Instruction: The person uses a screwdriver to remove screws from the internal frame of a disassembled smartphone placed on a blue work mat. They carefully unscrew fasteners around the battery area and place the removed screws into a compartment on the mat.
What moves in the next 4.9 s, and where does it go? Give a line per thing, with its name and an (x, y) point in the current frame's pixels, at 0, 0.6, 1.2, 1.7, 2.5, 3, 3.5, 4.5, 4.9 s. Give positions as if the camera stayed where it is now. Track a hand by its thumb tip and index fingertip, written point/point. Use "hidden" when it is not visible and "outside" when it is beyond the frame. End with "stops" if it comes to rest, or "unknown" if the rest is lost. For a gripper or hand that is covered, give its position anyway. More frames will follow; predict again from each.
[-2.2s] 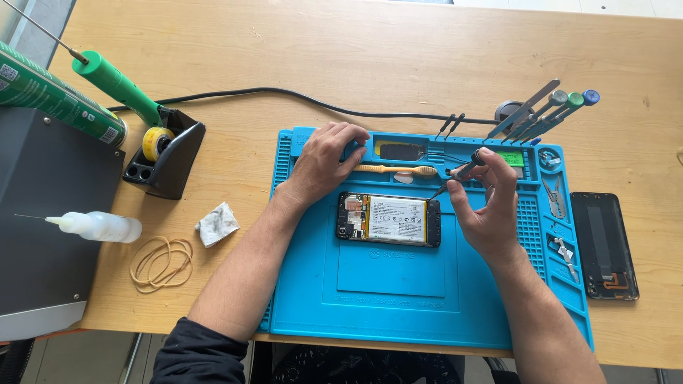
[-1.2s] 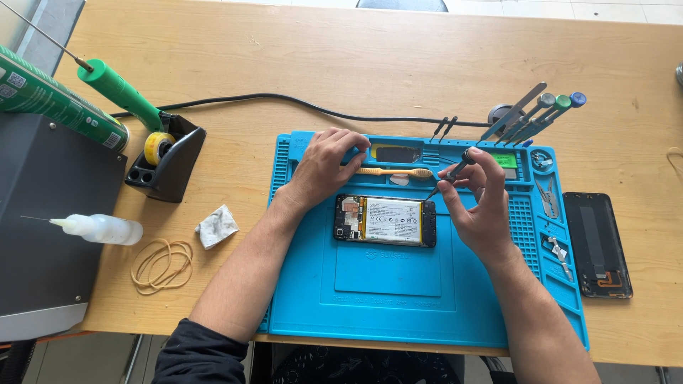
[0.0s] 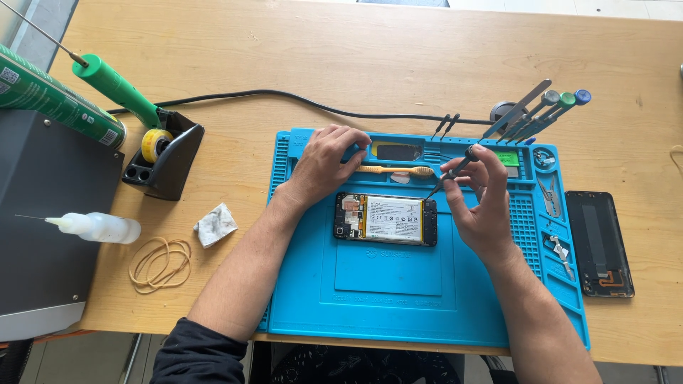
right hand: (448, 182)/(480, 144) (449, 184)/(478, 147) (446, 184)/(476, 149) (452, 182)/(477, 145) (440, 183)/(467, 143) (440, 182)/(475, 149) (442, 178)/(474, 143) (435, 180)/(471, 139) (446, 185)/(489, 146)

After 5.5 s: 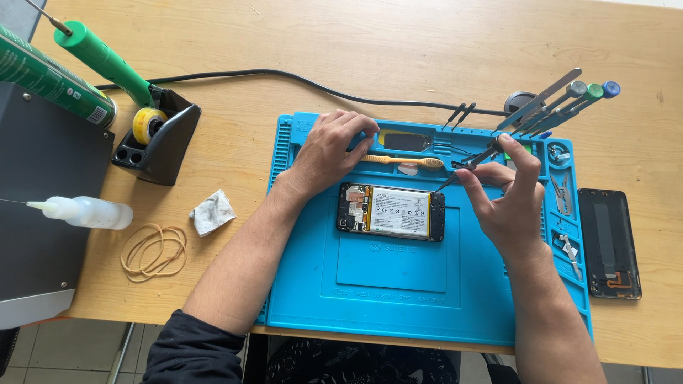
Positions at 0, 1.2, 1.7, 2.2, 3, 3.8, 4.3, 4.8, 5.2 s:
right hand: (460, 176)/(504, 137) (464, 174)/(499, 136) (448, 185)/(492, 146) (455, 176)/(494, 145) (461, 175)/(497, 140) (453, 182)/(502, 145) (458, 177)/(494, 142) (450, 182)/(494, 144) (456, 179)/(496, 140)

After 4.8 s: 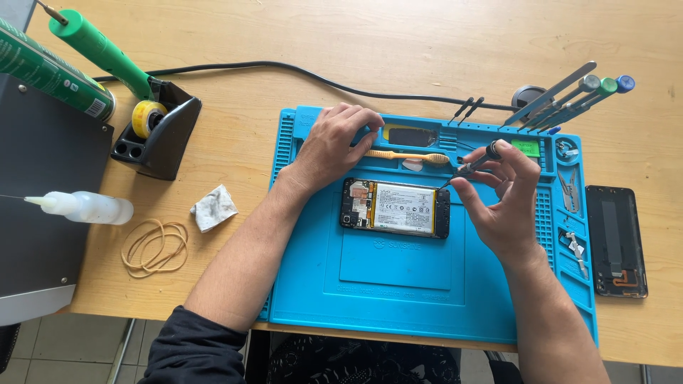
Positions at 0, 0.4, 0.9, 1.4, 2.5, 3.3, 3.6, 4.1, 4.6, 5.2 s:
gray precision screwdriver with black cap: (471, 166) (470, 165) (471, 167) (472, 164) (473, 163) (571, 148) (645, 159) (642, 179) (652, 181) (491, 168)
right hand: (457, 179)/(503, 140) (463, 176)/(505, 136) (458, 181)/(505, 142) (459, 175)/(505, 137) (460, 177)/(509, 132) (554, 153)/(657, 134) (658, 151)/(679, 136) (628, 183)/(638, 175) (650, 178)/(652, 173) (470, 187)/(535, 143)

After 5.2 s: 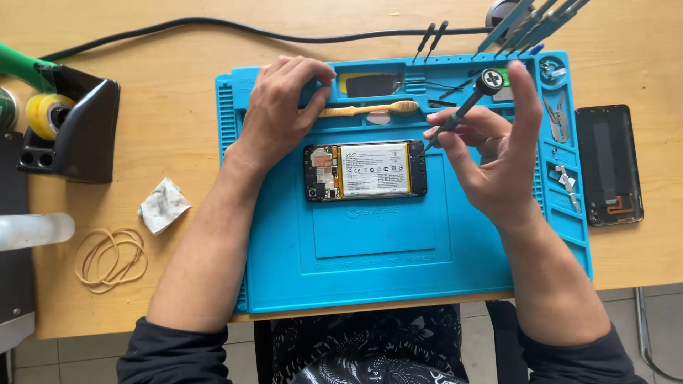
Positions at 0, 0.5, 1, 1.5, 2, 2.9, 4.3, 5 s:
gray precision screwdriver with black cap: (462, 111) (455, 118) (445, 130) (447, 132) (439, 125) (438, 123) (438, 129) (438, 129)
right hand: (442, 136)/(511, 71) (434, 141)/(498, 83) (423, 148)/(471, 115) (425, 148)/(476, 117) (424, 144)/(453, 89) (425, 142)/(454, 89) (427, 146)/(455, 100) (436, 142)/(459, 94)

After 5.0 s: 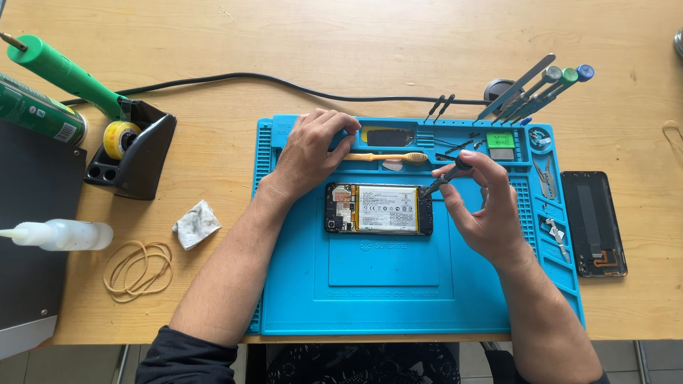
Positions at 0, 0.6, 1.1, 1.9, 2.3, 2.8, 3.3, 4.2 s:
left hand: (353, 138)/(358, 130) (353, 138)/(358, 130) (354, 137)/(358, 130) (354, 141)/(358, 133) (430, 178)/(444, 165) (447, 185)/(458, 175) (435, 185)/(451, 179) (437, 190)/(448, 177)
right hand: (442, 189)/(462, 152) (446, 186)/(466, 150) (437, 190)/(461, 153) (437, 186)/(465, 145) (436, 185)/(456, 147) (449, 173)/(444, 140) (435, 184)/(450, 153) (442, 184)/(463, 154)

